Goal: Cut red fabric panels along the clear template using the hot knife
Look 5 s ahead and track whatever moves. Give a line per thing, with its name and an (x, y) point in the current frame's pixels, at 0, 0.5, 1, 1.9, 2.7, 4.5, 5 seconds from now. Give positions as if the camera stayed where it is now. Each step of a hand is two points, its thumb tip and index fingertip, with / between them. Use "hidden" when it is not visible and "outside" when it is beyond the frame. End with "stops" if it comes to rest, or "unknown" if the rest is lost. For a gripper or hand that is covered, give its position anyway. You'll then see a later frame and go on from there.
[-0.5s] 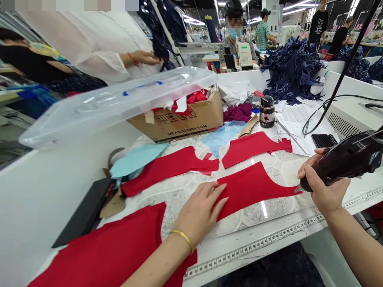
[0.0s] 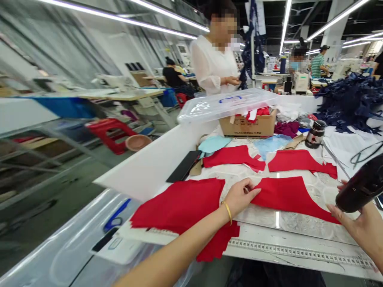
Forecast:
black hot knife: (363, 185) (379, 158) stops
red fabric panel: (287, 196) (253, 188) (207, 208) hidden hidden hidden hidden
red fabric panel: (296, 161) (296, 161) (296, 161) (296, 161) (293, 162) (280, 204) (278, 205)
left hand: (262, 187)/(253, 192) (217, 165)/(212, 167) (163, 199)/(164, 191) (236, 185)/(241, 178) (264, 171)/(268, 172) (250, 181)/(247, 180) (253, 209)/(261, 193)
right hand: (331, 202)/(339, 196) (283, 211)/(291, 213) (225, 226)/(236, 221) (304, 173)/(300, 164) (308, 171)/(305, 167) (302, 186)/(305, 188) (313, 180)/(310, 179)

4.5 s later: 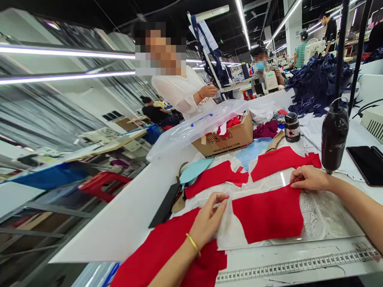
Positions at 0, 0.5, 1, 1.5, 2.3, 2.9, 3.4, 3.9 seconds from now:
sheer translucent red panel: (214, 177) (214, 177) (214, 177) (214, 177) (214, 177) (211, 178) (209, 178) (203, 183)
left hand: (229, 201)/(228, 200) (241, 230)/(246, 209) (237, 228)/(243, 208) (237, 228)/(243, 209) (236, 196)/(242, 193) (245, 176)/(244, 170) (245, 174)/(243, 168) (232, 177)/(230, 171)
right hand: (287, 187)/(292, 187) (299, 176)/(296, 175) (303, 174)/(300, 171) (308, 176)/(297, 169) (295, 170)/(299, 171) (287, 171)/(290, 174) (257, 173)/(252, 171) (239, 173)/(242, 179)

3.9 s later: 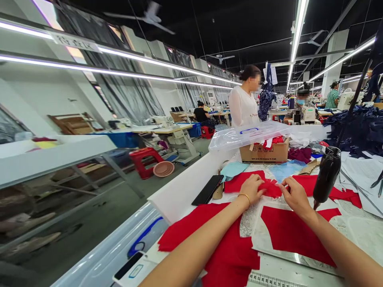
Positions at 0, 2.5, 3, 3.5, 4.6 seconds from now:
sheer translucent red panel: (247, 183) (294, 231) (289, 229) (296, 233) (293, 240)
left hand: (267, 187)/(266, 180) (303, 240)/(314, 229) (302, 240)/(310, 229) (302, 240)/(310, 228) (315, 229)/(321, 223)

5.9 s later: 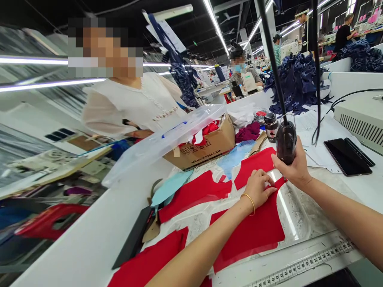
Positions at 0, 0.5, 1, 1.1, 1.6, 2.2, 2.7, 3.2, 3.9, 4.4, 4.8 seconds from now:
black hot knife: (286, 143) (295, 140) (296, 138) (296, 139) (295, 139) (299, 138) (301, 139) (301, 139) (306, 138) (307, 158) (306, 172)
left hand: (275, 188)/(274, 188) (273, 191)/(274, 189) (278, 184)/(276, 186) (278, 184)/(277, 185) (273, 187)/(272, 188) (283, 177)/(283, 179) (284, 175)/(284, 176) (283, 174)/(285, 174) (280, 171)/(281, 171) (283, 264)/(281, 226) (291, 268)/(283, 226)
right hand: (272, 155)/(284, 147) (276, 151)/(290, 145) (279, 150)/(291, 143) (279, 150)/(292, 143) (279, 150)/(291, 145) (280, 150)/(293, 143) (278, 150)/(293, 145) (278, 152)/(292, 147) (281, 148)/(295, 143) (277, 178)/(285, 159) unknown

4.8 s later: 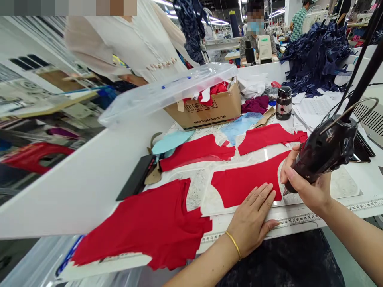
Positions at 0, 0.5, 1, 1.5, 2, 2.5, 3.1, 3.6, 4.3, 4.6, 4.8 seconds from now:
black hot knife: (323, 140) (317, 155) (307, 161) (237, 169) (229, 169) (246, 168) (263, 172) (281, 174) (266, 149) (230, 131) (213, 133)
left hand: (279, 222)/(279, 191) (280, 221)/(279, 191) (214, 210)/(230, 188) (213, 213)/(233, 196) (215, 214)/(233, 196) (212, 212)/(231, 198) (211, 212)/(231, 198) (211, 211)/(231, 197) (215, 218)/(235, 202) (219, 215)/(234, 196) (219, 216)/(233, 196)

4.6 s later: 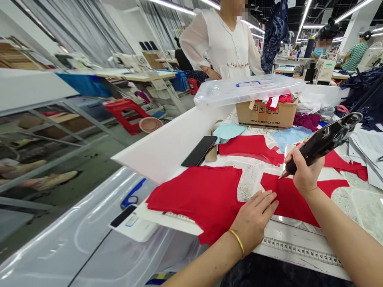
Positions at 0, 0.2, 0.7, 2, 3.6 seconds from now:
black hot knife: (318, 144) (304, 141) (295, 138) (300, 154) hidden
left hand: (262, 215)/(279, 202) (262, 216)/(279, 202) (262, 213)/(276, 198) (269, 226)/(279, 213) (276, 200)/(277, 191)
right hand: (291, 146)/(302, 147) (279, 143)/(288, 145) (272, 140)/(281, 142) (273, 159)/(276, 163) unknown

